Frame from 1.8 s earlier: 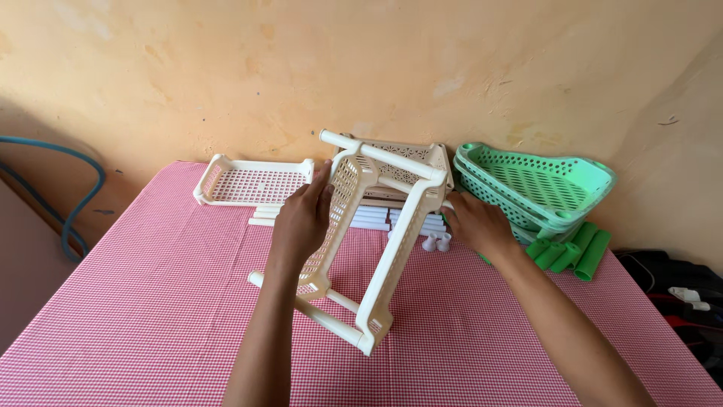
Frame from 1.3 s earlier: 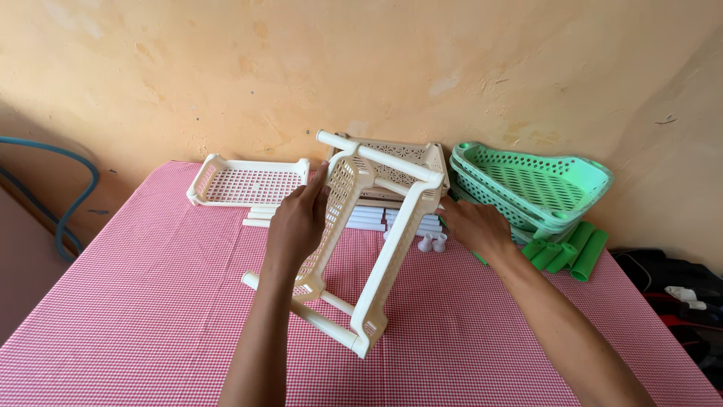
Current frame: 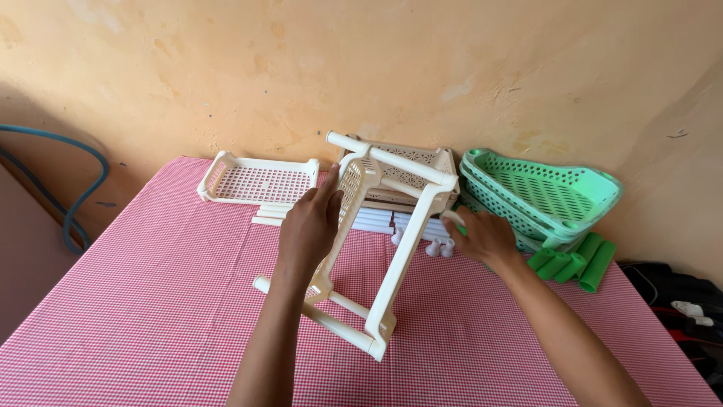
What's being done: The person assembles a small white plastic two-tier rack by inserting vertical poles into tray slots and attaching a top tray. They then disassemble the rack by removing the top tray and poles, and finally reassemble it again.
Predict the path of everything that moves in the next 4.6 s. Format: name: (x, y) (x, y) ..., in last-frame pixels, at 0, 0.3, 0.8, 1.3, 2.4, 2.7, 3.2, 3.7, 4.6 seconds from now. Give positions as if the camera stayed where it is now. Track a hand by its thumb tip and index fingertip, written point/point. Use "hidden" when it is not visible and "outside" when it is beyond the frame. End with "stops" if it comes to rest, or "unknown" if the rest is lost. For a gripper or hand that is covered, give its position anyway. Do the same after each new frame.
white two-tier plastic rack: (365, 243) (319, 247) (202, 268) (201, 272) (319, 224) (353, 232) (395, 247) stops
short white plastic pole: (454, 219) (453, 206) (300, 242) hidden hidden hidden (282, 227) stops
left hand: (338, 194)/(335, 166) (276, 206)/(266, 176) (107, 239)/(93, 205) (114, 246)/(89, 208) (244, 243)/(208, 222) (310, 279)/(265, 272) (339, 307)/(316, 297) (311, 252)/(309, 245) (305, 255)/(314, 251)
right hand: (451, 220)/(462, 220) (458, 213)/(457, 208) (313, 250)/(308, 242) (266, 235)/(269, 231) (454, 274)/(437, 274) (432, 319)/(436, 290) (469, 277)/(467, 264) (478, 275)/(463, 263) (484, 275)/(461, 288)

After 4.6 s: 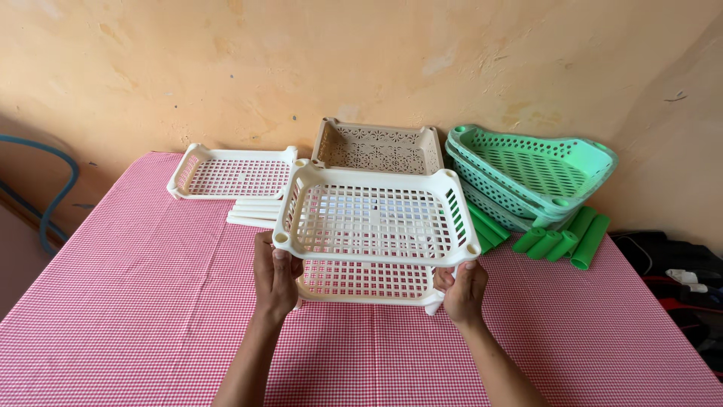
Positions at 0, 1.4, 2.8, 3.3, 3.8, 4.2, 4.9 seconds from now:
white two-tier plastic rack: (373, 232) (374, 230) (361, 235) (354, 252) (355, 243) stops
left hand: (277, 252)/(290, 245) (278, 248)/(293, 240) (255, 175)/(282, 191) (265, 271)/(267, 249) (353, 325)/(338, 289) stops
right hand: (471, 260)/(449, 273) (477, 258)/(451, 274) (457, 240)/(442, 227) (453, 273)/(424, 279) (453, 271)/(427, 278) (455, 272)/(427, 283) (477, 262)/(424, 284)

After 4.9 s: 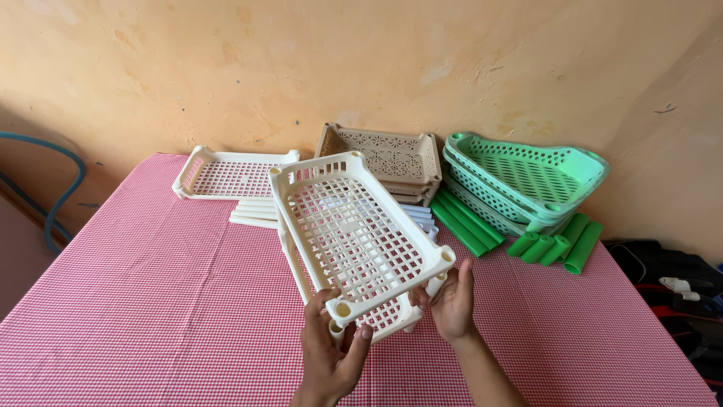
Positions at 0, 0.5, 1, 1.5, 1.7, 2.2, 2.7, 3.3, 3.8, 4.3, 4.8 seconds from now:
white two-tier plastic rack: (355, 244) (322, 291) (345, 286) (384, 257) (380, 260) (358, 248) (360, 246) (358, 247) (354, 249) (355, 255) (355, 259)
left hand: (356, 323)/(335, 292) (218, 355)/(237, 309) (223, 219)/(257, 211) (241, 247)/(241, 239) (317, 292)/(314, 266) (361, 331)/(312, 265) (339, 313)/(335, 300) (337, 322)/(330, 310) (342, 328)/(331, 310) (351, 330)/(336, 321) (257, 201)/(261, 199)
right hand: (473, 264)/(421, 286) (426, 254)/(430, 237) (480, 297)/(448, 293) (446, 345)/(433, 320) (397, 353)/(395, 333) (368, 367)/(369, 347) (439, 279)/(431, 264) (443, 283)/(431, 271) (446, 280)/(432, 271) (445, 276)/(433, 276) (456, 270)/(433, 276)

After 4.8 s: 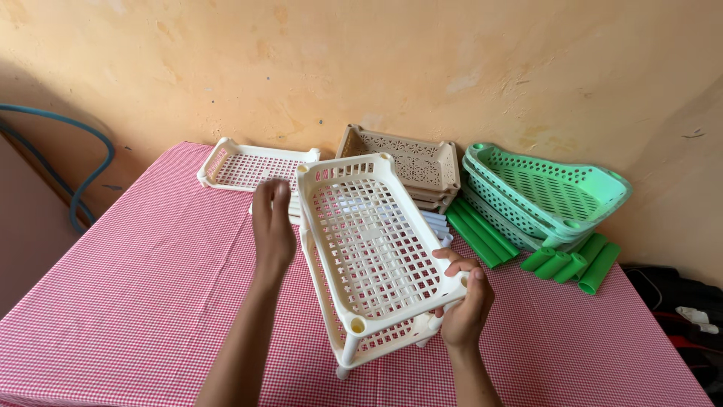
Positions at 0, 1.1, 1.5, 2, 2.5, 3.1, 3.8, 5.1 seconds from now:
white two-tier plastic rack: (375, 254) (368, 237) (368, 238) (369, 237) (372, 238) (360, 237) (355, 232) (346, 235)
left hand: (284, 190)/(286, 189) (301, 143)/(316, 150) (302, 147)/(315, 154) (302, 149)/(319, 150) (307, 150)/(331, 150) (272, 136)/(280, 133) (428, 267)/(446, 238) (401, 263)/(401, 252)
right hand: (475, 273)/(451, 277) (456, 237)/(433, 250) (454, 234)/(431, 248) (457, 227)/(419, 222) (407, 142)/(385, 150) (383, 139)/(364, 149) (387, 140)/(374, 151) (385, 146)/(365, 154)

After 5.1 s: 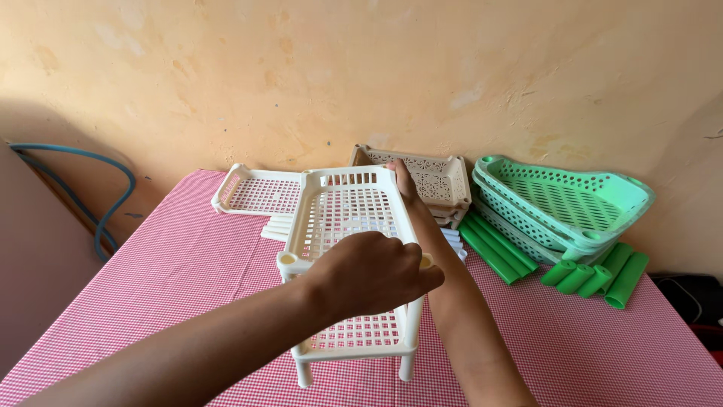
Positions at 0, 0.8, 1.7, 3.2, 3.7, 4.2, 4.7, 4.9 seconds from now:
white two-tier plastic rack: (352, 254) (359, 266) (351, 279) (365, 276) (375, 280) (394, 286) (387, 278) (390, 280)
left hand: (402, 282)/(401, 271) (418, 321)/(435, 296) (243, 259)/(257, 236) (274, 325)/(284, 305) (383, 404)/(369, 365) (355, 204)/(355, 209) (357, 175)/(371, 184) (352, 173)/(367, 177)
right hand: (389, 164)/(369, 172) (401, 164)/(377, 176) (402, 403)/(414, 381) (493, 301)/(453, 292) (492, 210)/(454, 205) (465, 191)/(435, 192) (448, 181)/(422, 186) (449, 182)/(428, 185)

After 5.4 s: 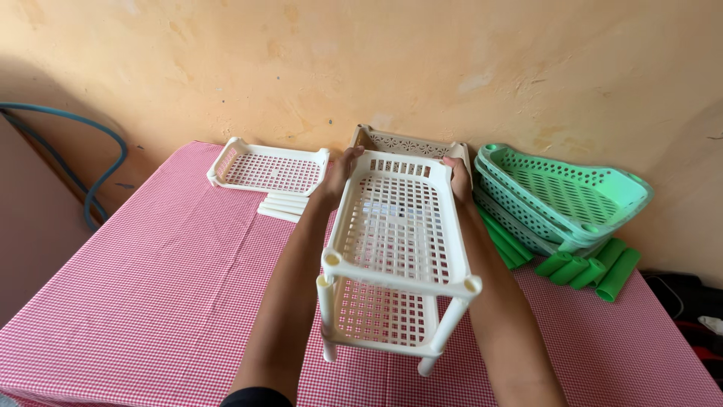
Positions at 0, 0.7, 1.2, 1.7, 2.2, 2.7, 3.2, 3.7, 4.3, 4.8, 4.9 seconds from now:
white two-tier plastic rack: (393, 251) (401, 241) (408, 235) (405, 236) (410, 247) (415, 252) (390, 253) (346, 245) (401, 249) (403, 263) (398, 263)
left hand: (359, 149)/(370, 154) (358, 141)/(371, 146) (355, 143)/(360, 136) (318, 131)/(329, 142) (366, 229)/(375, 207) (378, 240)/(372, 209) (329, 225)/(329, 201) (253, 214)/(261, 186) (255, 218)/(295, 212) (314, 181)/(321, 210) (313, 173)/(323, 193)
right hand: (448, 158)/(430, 160) (441, 150)/(427, 157) (511, 182)/(481, 189) (500, 229)/(477, 217) (505, 241)/(479, 229) (509, 251)/(488, 219) (498, 237)/(488, 223) (419, 206)/(419, 201) (480, 315)/(470, 321) (407, 345)/(401, 348) (398, 357)/(394, 349)

